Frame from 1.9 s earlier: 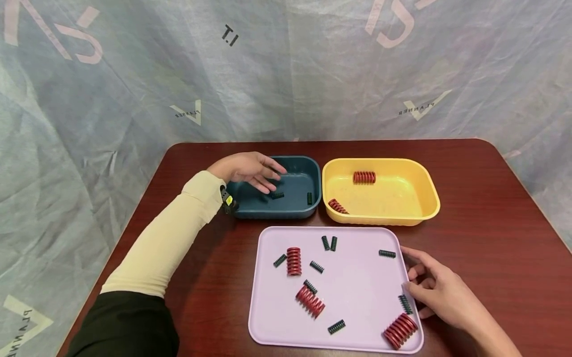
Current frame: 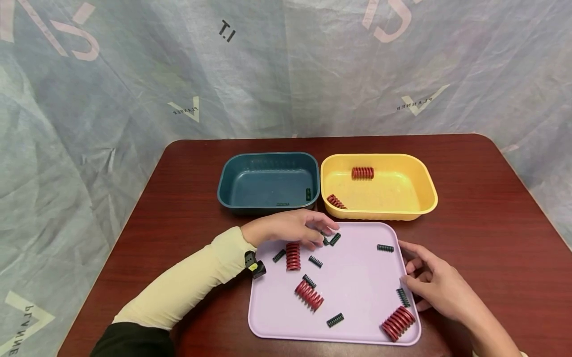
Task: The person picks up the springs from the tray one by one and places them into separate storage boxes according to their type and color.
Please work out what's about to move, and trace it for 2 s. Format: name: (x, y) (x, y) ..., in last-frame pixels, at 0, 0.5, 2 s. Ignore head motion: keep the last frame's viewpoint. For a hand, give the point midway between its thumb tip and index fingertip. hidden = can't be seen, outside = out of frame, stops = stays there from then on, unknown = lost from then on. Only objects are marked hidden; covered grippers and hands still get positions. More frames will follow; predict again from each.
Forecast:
small dark green spring: (324, 239) hidden (293, 192)
left hand: (331, 236) (329, 249) (298, 192)

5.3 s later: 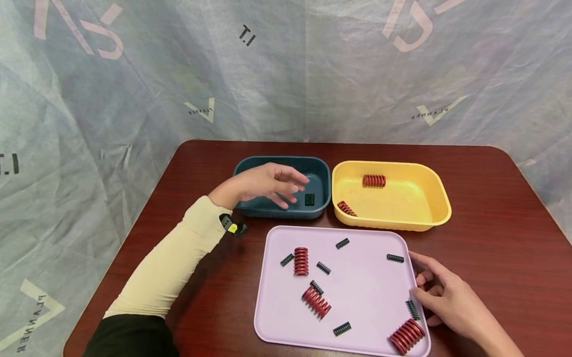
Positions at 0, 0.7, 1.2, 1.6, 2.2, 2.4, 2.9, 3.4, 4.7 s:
small dark green spring: (342, 243) (342, 243) (342, 243) (343, 240) (344, 235) (343, 233) (337, 217) (317, 192) (291, 172)
left hand: (303, 187) (339, 229) (351, 236) (353, 244) (351, 233) (351, 230) (343, 216) (321, 191) (295, 171)

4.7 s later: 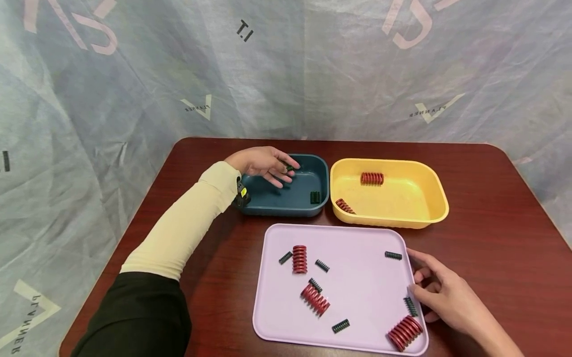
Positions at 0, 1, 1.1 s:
small dark green spring: (290, 170) (310, 190) (310, 190)

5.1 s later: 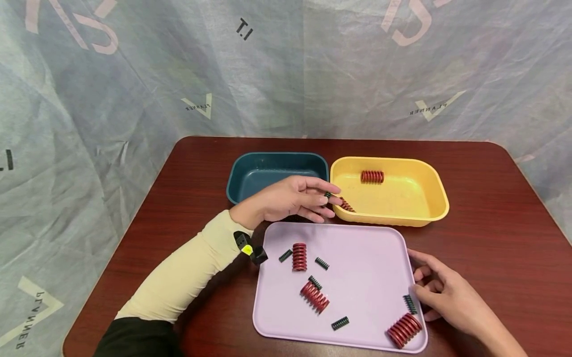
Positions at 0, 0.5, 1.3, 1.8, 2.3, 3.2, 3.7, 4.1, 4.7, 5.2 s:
small dark green spring: (327, 196) (305, 174) (294, 178) (292, 182) (295, 193) stops
left hand: (334, 197) (310, 174) (300, 178) (298, 178) (298, 180) (286, 210) (264, 248) (267, 253) stops
right hand: (409, 270) (409, 270) (409, 270) (409, 269) (409, 269) (409, 269) (409, 269) (409, 269) (400, 258) (358, 247)

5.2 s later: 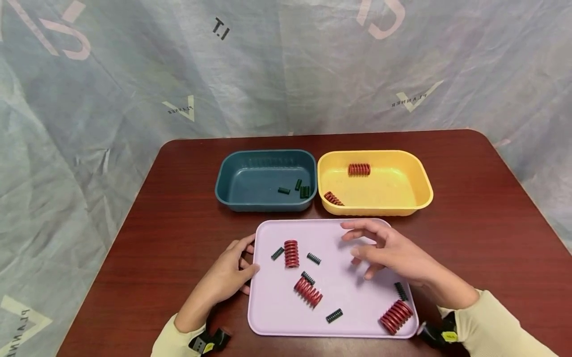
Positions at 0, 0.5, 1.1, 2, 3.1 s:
large red spring: (291, 254) (291, 254) (291, 254) (301, 245) (355, 168)
right hand: (348, 240) (315, 239) (288, 251) (301, 244) (355, 163)

